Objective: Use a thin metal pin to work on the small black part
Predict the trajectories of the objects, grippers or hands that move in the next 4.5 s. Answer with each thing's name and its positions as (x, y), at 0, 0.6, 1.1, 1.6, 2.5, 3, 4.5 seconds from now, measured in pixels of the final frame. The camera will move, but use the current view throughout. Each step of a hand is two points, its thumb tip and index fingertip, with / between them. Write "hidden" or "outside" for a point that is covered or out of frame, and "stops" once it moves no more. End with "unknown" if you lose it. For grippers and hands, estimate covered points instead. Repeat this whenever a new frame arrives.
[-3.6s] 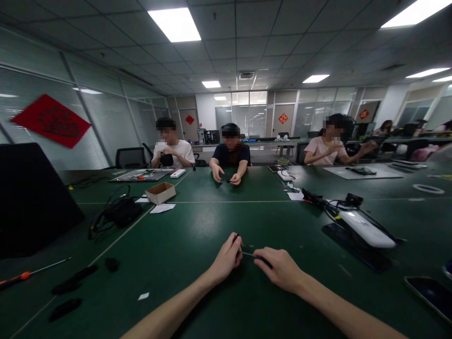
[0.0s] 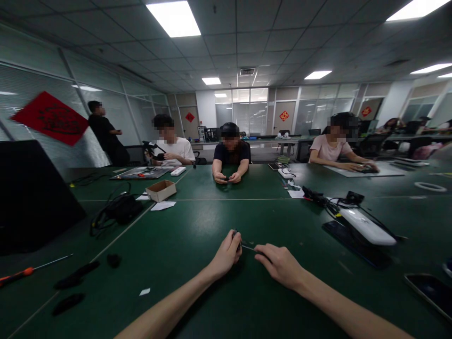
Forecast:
small black part: (237, 242) (238, 244) (239, 240) (237, 239) (246, 242) (249, 251) (236, 251)
thin metal pin tool with black handle: (255, 250) (255, 249) (267, 235) (263, 241) (270, 236) (263, 253) (260, 253)
left hand: (239, 235)/(241, 242) (238, 235)/(241, 243) (243, 239)/(244, 246) (245, 244)/(242, 243) (249, 245)/(247, 241) (252, 255)/(248, 252) (238, 233)/(242, 245)
right hand: (261, 258)/(255, 251) (262, 257)/(256, 249) (270, 241)/(263, 237) (266, 247)/(260, 240) (267, 247)/(267, 236) (263, 260)/(260, 250) (261, 260)/(260, 254)

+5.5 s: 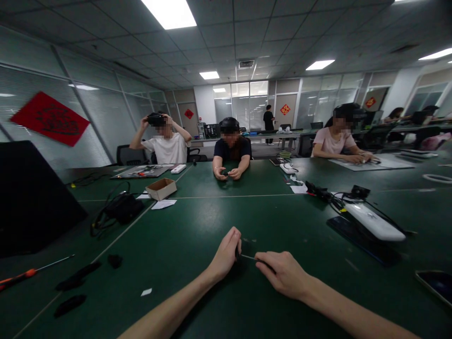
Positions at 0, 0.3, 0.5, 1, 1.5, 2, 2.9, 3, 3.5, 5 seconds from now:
thin metal pin tool with black handle: (256, 260) (257, 259) (257, 260) (258, 260) (269, 234) (259, 257) (259, 256) (259, 256) (267, 240) (258, 258)
right hand: (262, 265)/(257, 262) (260, 264)/(258, 266) (261, 264)/(259, 268) (262, 264)/(258, 265) (271, 240)/(266, 242) (262, 261)/(260, 263) (263, 260)/(260, 261) (263, 259)/(260, 260) (268, 243)/(263, 247) (262, 262)/(260, 263)

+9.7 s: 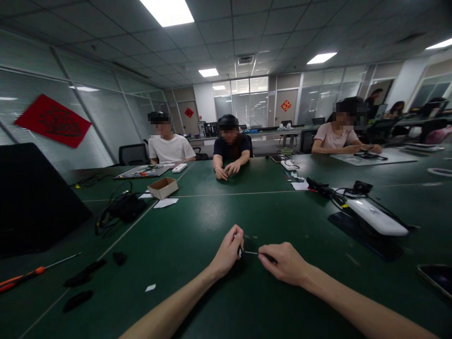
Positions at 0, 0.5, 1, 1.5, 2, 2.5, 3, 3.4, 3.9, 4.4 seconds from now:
thin metal pin tool with black handle: (260, 254) (261, 255) (260, 251) (263, 252) (262, 254) (261, 255) (261, 256) (261, 255) (261, 252) (267, 242)
left hand: (241, 232)/(243, 240) (242, 233)/(244, 242) (244, 234)/(246, 242) (241, 231)/(241, 237) (242, 233)/(244, 239) (245, 233)/(247, 241) (246, 234)/(249, 241) (246, 234)/(250, 239) (244, 231)/(248, 234) (244, 232)/(249, 231)
right hand: (263, 257)/(261, 259) (264, 258)/(262, 258) (266, 249)/(263, 251) (266, 256)/(264, 256) (265, 259)/(262, 257) (264, 261)/(262, 258) (265, 259)/(263, 259) (264, 258)/(263, 260) (263, 255)/(263, 257) (266, 244)/(263, 248)

